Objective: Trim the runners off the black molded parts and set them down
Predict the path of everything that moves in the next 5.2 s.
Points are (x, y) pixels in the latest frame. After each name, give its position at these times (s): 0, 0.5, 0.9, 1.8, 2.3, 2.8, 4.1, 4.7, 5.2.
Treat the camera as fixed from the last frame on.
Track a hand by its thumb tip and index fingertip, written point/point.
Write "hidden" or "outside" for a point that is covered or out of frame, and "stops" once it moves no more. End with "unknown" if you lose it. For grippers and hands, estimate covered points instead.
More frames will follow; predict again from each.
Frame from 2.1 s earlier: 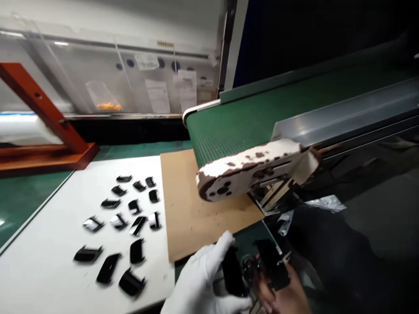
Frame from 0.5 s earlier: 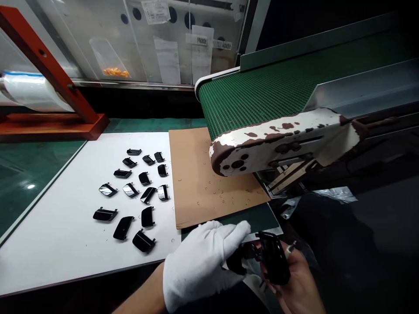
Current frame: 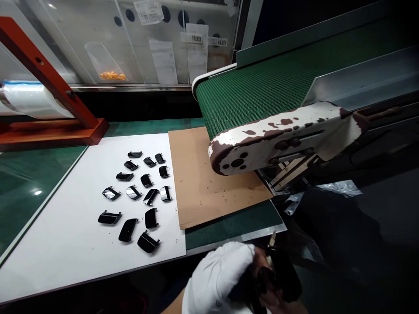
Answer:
glossy black molded part: (244, 288) (249, 272) (242, 287) (224, 257) (201, 212) stops
glossy black molded part: (285, 274) (294, 270) (262, 278) (294, 265) (259, 262) (249, 288) (250, 302) (247, 299) (246, 280)
black plastic runner: (263, 257) (269, 264) (252, 281) (283, 279) (278, 258) (264, 273) (265, 303) (262, 292) hidden
white-handled trimming knife: (289, 264) (286, 277) (284, 286) (304, 290) (287, 267) (278, 271) (295, 309) (281, 282) (282, 274)
left hand: (264, 305)/(251, 249) (273, 296)/(261, 239) (259, 308)/(255, 284) (234, 273)/(235, 236) (208, 229)/(206, 205) outside/(254, 246) outside/(264, 270) (142, 272)/(147, 253) (243, 286)/(261, 256)

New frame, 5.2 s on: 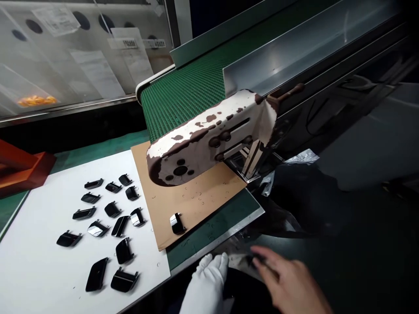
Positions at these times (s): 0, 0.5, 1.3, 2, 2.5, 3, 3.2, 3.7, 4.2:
glossy black molded part: (217, 291) (210, 273) (231, 283) (206, 300) (213, 289) (215, 286) (210, 280) (205, 276) (206, 272)
white-handled trimming knife: (263, 262) (265, 227) (252, 253) (235, 289) (234, 284) (236, 289) (239, 290) (247, 293) (251, 289)
left hand: (230, 288)/(236, 254) (232, 283)/(219, 230) outside outside/(126, 307) (241, 310)/(228, 252) (246, 313)/(224, 242) (240, 312)/(213, 234) (232, 300)/(208, 234) (235, 294)/(208, 232)
right hand: (259, 259)/(252, 247) (268, 225)/(260, 227) outside/(229, 275) outside/(228, 269) outside/(236, 281) outside/(238, 294) outside/(234, 281) (219, 306)/(223, 284) (227, 288)/(224, 286)

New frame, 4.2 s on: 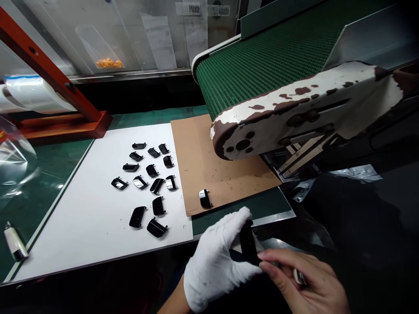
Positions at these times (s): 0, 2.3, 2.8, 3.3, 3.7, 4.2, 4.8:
glossy black molded part: (205, 199) (205, 199) (212, 220) (221, 230) (224, 238) (226, 244) (231, 256)
glossy black molded part: (248, 243) (101, 228) stops
white-handled trimming knife: (295, 275) hidden hidden hidden (261, 253) (253, 230) hidden
left hand: (271, 273)/(251, 210) (195, 217)/(185, 188) (216, 229)/(207, 189) (241, 251)/(219, 200) (248, 261)/(228, 202) (257, 276)/(230, 204) (263, 296)/(239, 214)

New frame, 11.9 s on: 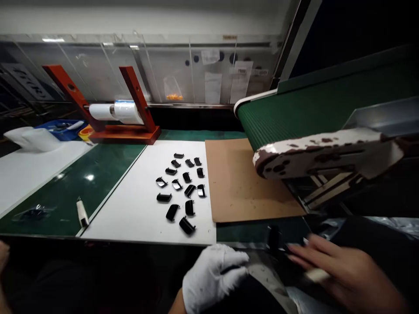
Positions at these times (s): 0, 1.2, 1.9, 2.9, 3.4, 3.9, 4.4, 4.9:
white-handled trimming knife: (314, 275) hidden (300, 245) (289, 229) (296, 262) (311, 260) (292, 248) (294, 244)
glossy black molded part: hidden (235, 212) (251, 233) (260, 237) (258, 254) (228, 208) (231, 202) (231, 202)
glossy black molded part: hidden (255, 211) (284, 237) (282, 240) (271, 257) (286, 237) (261, 255) (253, 241)
black plastic runner: hidden (244, 214) (266, 238) (268, 241) (265, 266) (287, 257) (277, 246) (269, 238)
left hand: (248, 272)/(250, 264) (238, 228)/(238, 199) (269, 261)/(267, 222) (284, 271)/(254, 215) (275, 280)/(282, 261) (234, 216)/(232, 201) (278, 289)/(263, 224) (261, 258)/(257, 216)

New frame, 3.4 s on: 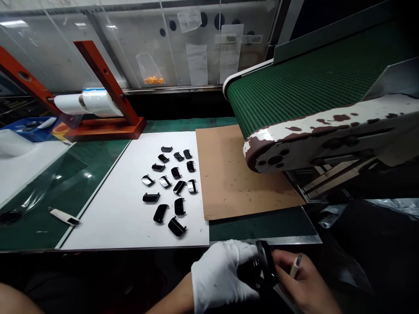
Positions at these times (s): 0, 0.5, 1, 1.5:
white-handled trimming knife: (295, 269) (313, 268) (291, 253) (293, 248)
glossy black molded part: (249, 270) (219, 206) (220, 202) (220, 202)
glossy black molded part: (266, 263) (283, 240) (254, 264) (245, 246)
black plastic runner: (259, 274) (285, 264) (274, 250) (264, 241)
left hand: (271, 296)/(279, 271) (226, 214)/(224, 197) (274, 306)/(256, 228) (255, 264)/(249, 218)
right hand: (262, 264)/(273, 282) (287, 251)/(280, 263) (269, 247)/(262, 256) (269, 237)/(259, 237)

